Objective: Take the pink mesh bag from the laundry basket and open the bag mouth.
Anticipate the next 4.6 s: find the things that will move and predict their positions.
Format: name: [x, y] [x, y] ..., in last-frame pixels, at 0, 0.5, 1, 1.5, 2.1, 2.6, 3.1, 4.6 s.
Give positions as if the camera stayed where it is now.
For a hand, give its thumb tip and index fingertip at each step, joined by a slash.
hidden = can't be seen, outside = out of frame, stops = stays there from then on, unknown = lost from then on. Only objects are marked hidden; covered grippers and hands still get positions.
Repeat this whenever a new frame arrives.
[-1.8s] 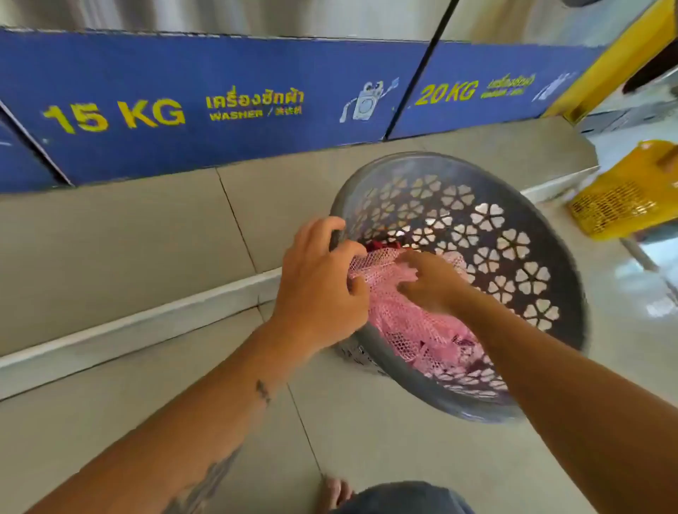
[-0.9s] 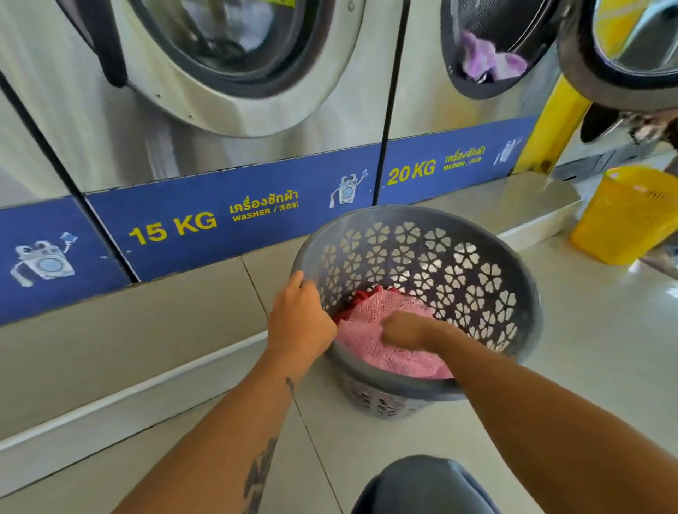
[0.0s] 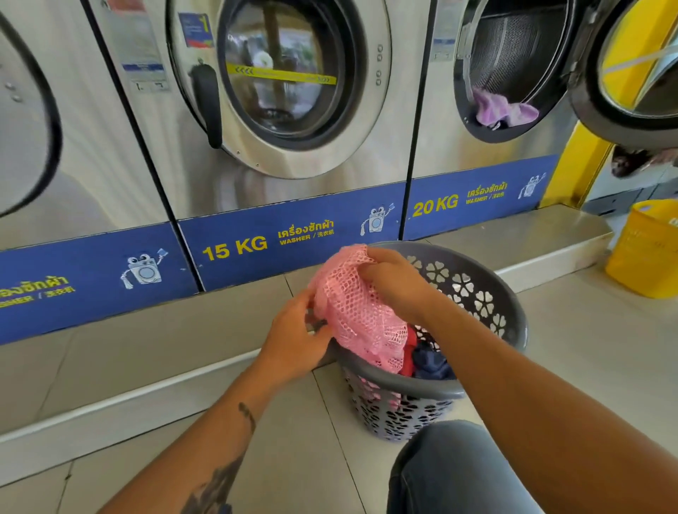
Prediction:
pink mesh bag: [360, 307] [287, 325] [253, 337] [299, 341] [250, 306] [249, 445] [248, 450] [235, 430]
left hand: [336, 320]/[334, 294] [228, 315]/[221, 271] [184, 342]/[173, 320] [271, 360]/[256, 366] [223, 320]/[209, 307] [231, 370]/[232, 365] [238, 366]/[234, 370] [206, 359]/[220, 309]
right hand: [364, 272]/[354, 277] [261, 290]/[251, 309] [273, 340]/[272, 285] [338, 334]/[330, 326] [295, 265]/[278, 261] [327, 324]/[319, 297] [258, 414]/[248, 396] [262, 376]/[257, 385]

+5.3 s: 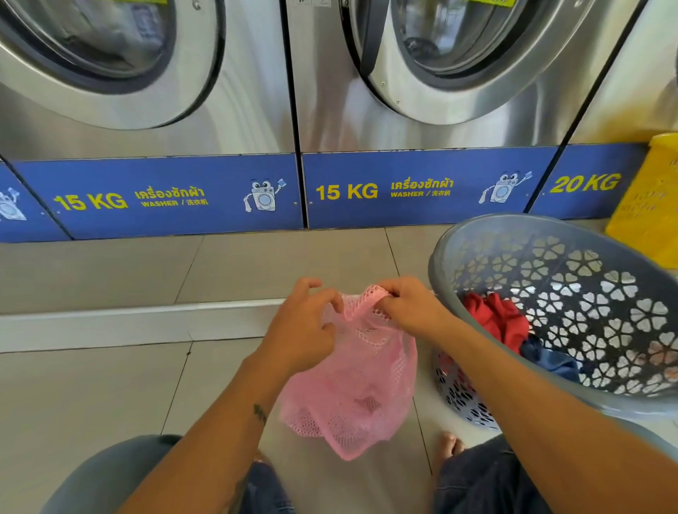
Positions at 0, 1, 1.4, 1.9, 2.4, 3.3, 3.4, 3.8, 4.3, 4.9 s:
pink mesh bag: [352, 382] [347, 384] [335, 370] [337, 377] [347, 376] [348, 381] [348, 383] [346, 387] [339, 391] [349, 386]
left hand: [331, 326]/[346, 314] [332, 306]/[343, 271] [316, 298]/[345, 278] [335, 310]/[345, 278] [350, 315]/[349, 320] [324, 307]/[363, 299] [330, 313]/[372, 303] [336, 318]/[365, 280] [338, 314]/[349, 308] [349, 302]/[353, 307]
right hand: [377, 301]/[378, 315] [376, 341]/[369, 323] [372, 334]/[377, 294] [373, 286]/[365, 297] [361, 283]/[361, 291] [373, 309]/[367, 308] [365, 313]/[357, 310] [363, 320]/[354, 311] [357, 332]/[358, 326] [360, 301]/[364, 301]

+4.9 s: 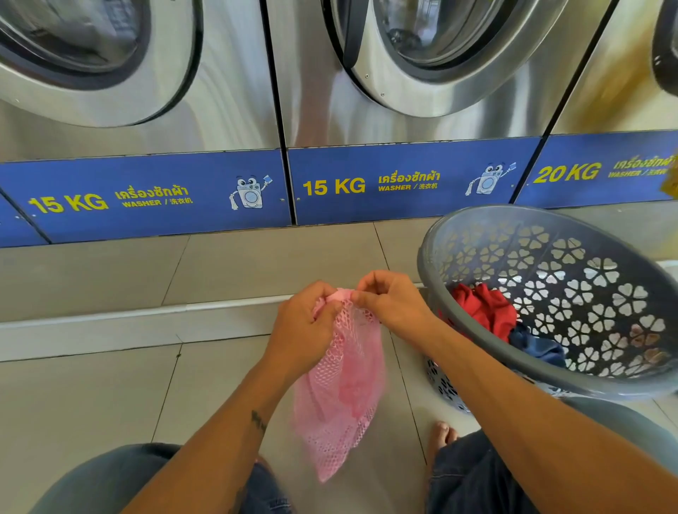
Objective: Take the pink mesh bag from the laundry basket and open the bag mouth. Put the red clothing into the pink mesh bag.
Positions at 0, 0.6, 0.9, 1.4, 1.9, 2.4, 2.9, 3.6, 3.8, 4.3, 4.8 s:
pink mesh bag: [341, 382] [341, 390] [339, 391] [337, 390] [349, 375] [378, 324] [363, 319] [341, 367] [329, 384] [290, 426] [289, 398]
red polo shirt: [483, 309] [483, 309] [483, 309] [483, 309] [483, 309] [475, 318] [478, 318] [512, 232] [430, 232] [352, 334] [371, 346]
left hand: [339, 298]/[343, 303] [331, 310]/[360, 285] [337, 299]/[351, 298] [326, 297]/[343, 304] [359, 277]/[377, 286] [371, 251]/[386, 255] [345, 252]/[358, 254] [328, 264]/[345, 263] [309, 265]/[319, 259] [305, 283]/[315, 281] [309, 282]/[320, 279]
right hand: [350, 296]/[354, 296] [347, 310]/[349, 305] [342, 314]/[346, 300] [347, 311]/[352, 306] [493, 282]/[481, 273] [472, 317]/[470, 286] [472, 319]/[456, 305] [544, 214]/[535, 188] [482, 216]/[468, 186] [366, 323]/[362, 302] [348, 333]/[344, 321]

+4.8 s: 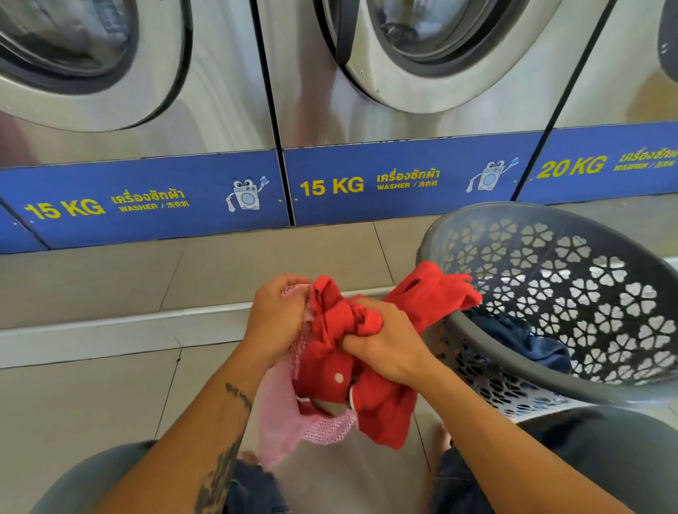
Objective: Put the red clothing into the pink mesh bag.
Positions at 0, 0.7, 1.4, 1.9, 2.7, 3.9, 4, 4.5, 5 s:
pink mesh bag: [284, 408] [310, 317] [318, 331] [312, 340] [267, 392] [255, 361] [267, 379] [297, 431] [297, 436]
red polo shirt: [366, 355] [305, 405] [347, 378] [354, 365] [306, 419] [301, 398] [336, 342] [333, 410] [323, 406]
left hand: [304, 287]/[314, 284] [300, 306]/[310, 304] [308, 311]/[314, 313] [311, 308]/[316, 308] [270, 333]/[276, 333] [265, 291]/[268, 287] [244, 290]/[246, 287] [251, 352]/[261, 347] [263, 351]/[271, 345]
right hand: [343, 341]/[339, 329] [315, 357]/[306, 339] [365, 329]/[368, 322] [332, 333]/[364, 310] [317, 429]/[318, 392] [278, 358]/[276, 320] [291, 366]/[293, 330] [341, 423]/[339, 422] [338, 443]/[328, 385]

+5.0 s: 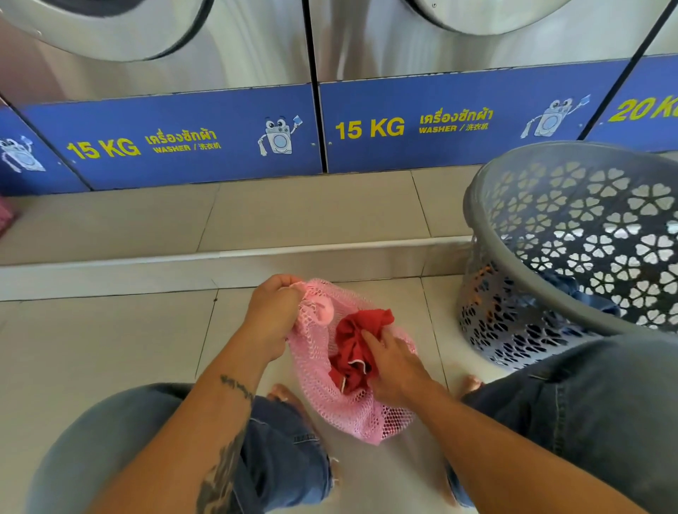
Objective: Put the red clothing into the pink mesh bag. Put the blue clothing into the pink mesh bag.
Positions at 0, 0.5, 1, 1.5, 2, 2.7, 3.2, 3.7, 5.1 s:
pink mesh bag: [334, 371] [338, 356] [366, 358] [390, 346] [414, 284] [411, 287] [409, 324] [385, 335] [341, 291]
red polo shirt: [356, 348] [348, 341] [352, 326] [402, 336] [408, 265] [409, 275] [405, 308] [366, 314] hidden
blue garment: [581, 295] [581, 295] [581, 295] [581, 295] [558, 298] [553, 296] [552, 229] [486, 250] [381, 366]
left hand: [301, 290]/[309, 285] [297, 266]/[302, 261] [305, 262]/[317, 263] [366, 209]/[379, 206] [398, 195]/[407, 197] [401, 214]/[410, 214] [395, 222]/[402, 222] [336, 219]/[339, 219] [302, 229]/[303, 220]
right hand: [369, 383]/[361, 330] [368, 390]/[346, 348] [424, 347]/[426, 316] [532, 225]/[507, 207] [542, 283]/[537, 262] [531, 276]/[522, 271] [558, 206]/[553, 191] [437, 244]/[436, 235] [341, 301]/[329, 304]

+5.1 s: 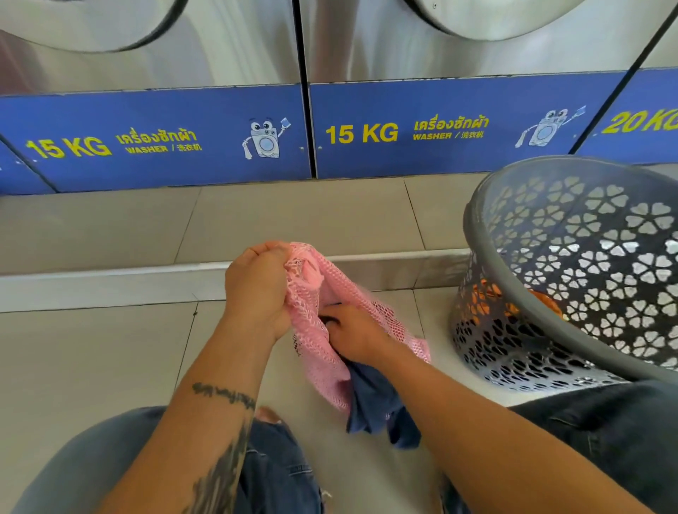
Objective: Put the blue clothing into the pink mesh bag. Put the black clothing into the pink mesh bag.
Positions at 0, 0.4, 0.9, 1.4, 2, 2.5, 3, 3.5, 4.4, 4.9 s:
pink mesh bag: [334, 323] [343, 323] [346, 320] [328, 322] [340, 325] [345, 363] [327, 338] [351, 360] [429, 308] [425, 304]
blue garment: [376, 397] [357, 373] [346, 372] [341, 379] [345, 356] [320, 304] [326, 325] [351, 345] [441, 289] [434, 292]
left hand: [290, 253]/[291, 243] [298, 263]/[301, 255] [305, 259]/[311, 252] [285, 252]/[290, 245] [295, 247]/[300, 241] [298, 243]/[304, 241] [258, 237]/[262, 229] [309, 246]/[315, 241] [427, 204]/[434, 205] [435, 214]/[445, 214]
right hand: [332, 325]/[320, 327] [368, 402]/[375, 363] [358, 356]/[350, 348] [318, 356]/[311, 331] [333, 395]/[363, 337] [308, 301]/[310, 263] [332, 363]/[334, 321] [406, 306]/[383, 297] [511, 324]/[506, 297] unknown

